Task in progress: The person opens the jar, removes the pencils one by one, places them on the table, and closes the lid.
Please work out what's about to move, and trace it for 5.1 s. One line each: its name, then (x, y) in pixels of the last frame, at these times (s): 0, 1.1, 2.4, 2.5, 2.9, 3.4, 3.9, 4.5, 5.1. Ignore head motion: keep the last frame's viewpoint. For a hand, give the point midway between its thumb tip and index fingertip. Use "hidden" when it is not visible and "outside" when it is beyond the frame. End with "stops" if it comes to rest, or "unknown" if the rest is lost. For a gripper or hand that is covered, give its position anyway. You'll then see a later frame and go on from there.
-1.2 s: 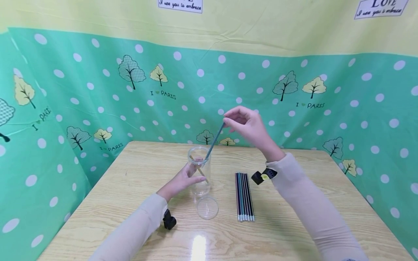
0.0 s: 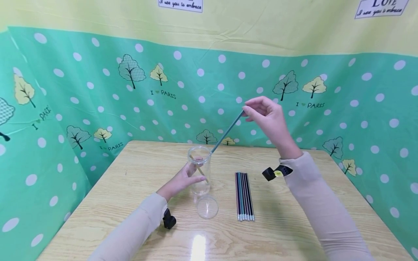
blue striped pencil: (228, 131) (246, 146) (252, 177) (253, 182) (253, 190) (251, 195) stops
right hand: (243, 107) (249, 118) (249, 150) (249, 154) (248, 164) (247, 170) stops

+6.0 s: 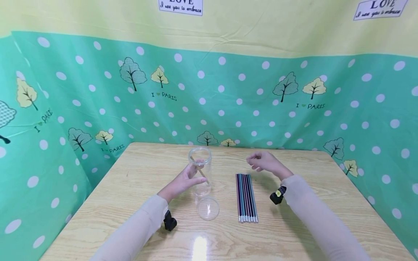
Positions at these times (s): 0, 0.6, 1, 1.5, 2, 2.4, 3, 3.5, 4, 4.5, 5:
yellow striped pencil: (201, 172) (201, 172) (201, 172) (201, 172) (201, 172) (201, 172) (201, 172) (201, 172) (199, 170) (196, 165) (197, 158)
right hand: (246, 161) (231, 155) (220, 153) (208, 152) (197, 154) (191, 157) (189, 160) (189, 159) (189, 156) (192, 149) (197, 141)

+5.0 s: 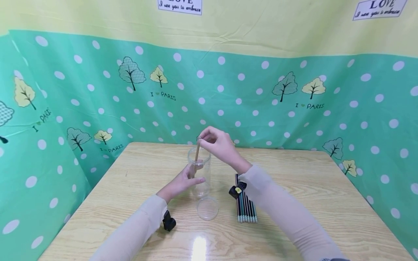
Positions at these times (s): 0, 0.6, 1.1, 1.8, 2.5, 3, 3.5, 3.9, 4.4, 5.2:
yellow striped pencil: (197, 158) (203, 149) (209, 144) (220, 138) (230, 134) (241, 145) (250, 155) (253, 163) (257, 178) (256, 194)
right hand: (196, 140) (207, 127) (218, 120) (234, 115) (245, 109) (246, 115) (246, 123) (249, 131) (251, 147) (251, 169)

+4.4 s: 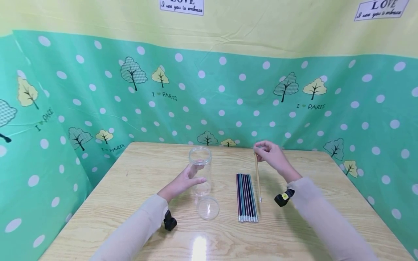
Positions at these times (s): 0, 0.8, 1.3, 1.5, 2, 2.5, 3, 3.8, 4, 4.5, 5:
yellow striped pencil: (258, 178) (257, 195) (255, 198) (256, 197) (255, 198) stops
right hand: (252, 148) (252, 169) (251, 175) (250, 176) (250, 176) (250, 176) (250, 176) (248, 173) (244, 172) (231, 178) (217, 194)

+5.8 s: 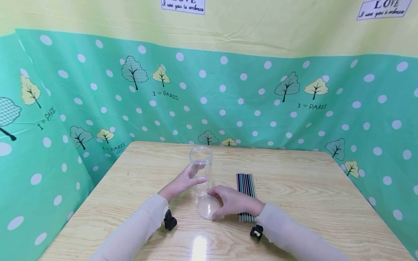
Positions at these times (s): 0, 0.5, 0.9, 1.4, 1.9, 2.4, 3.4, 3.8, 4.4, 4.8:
clear round jar lid: (209, 208) (209, 208) (209, 208) (211, 207) (216, 199) (221, 190) (220, 163) (220, 161) (211, 155) (204, 155)
right hand: (207, 207) (206, 209) (205, 210) (207, 207) (213, 199) (217, 189) (217, 164) (217, 161) (208, 158) (202, 156)

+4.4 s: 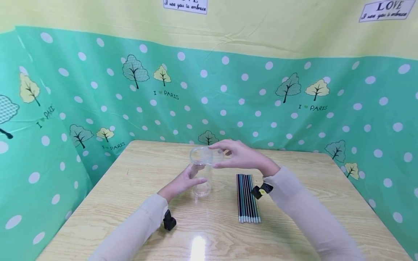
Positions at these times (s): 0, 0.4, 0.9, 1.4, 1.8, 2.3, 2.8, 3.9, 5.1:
clear round jar lid: (212, 156) (205, 155) (202, 154) stops
right hand: (209, 158) (203, 156) (198, 156) (198, 156) (198, 154) stops

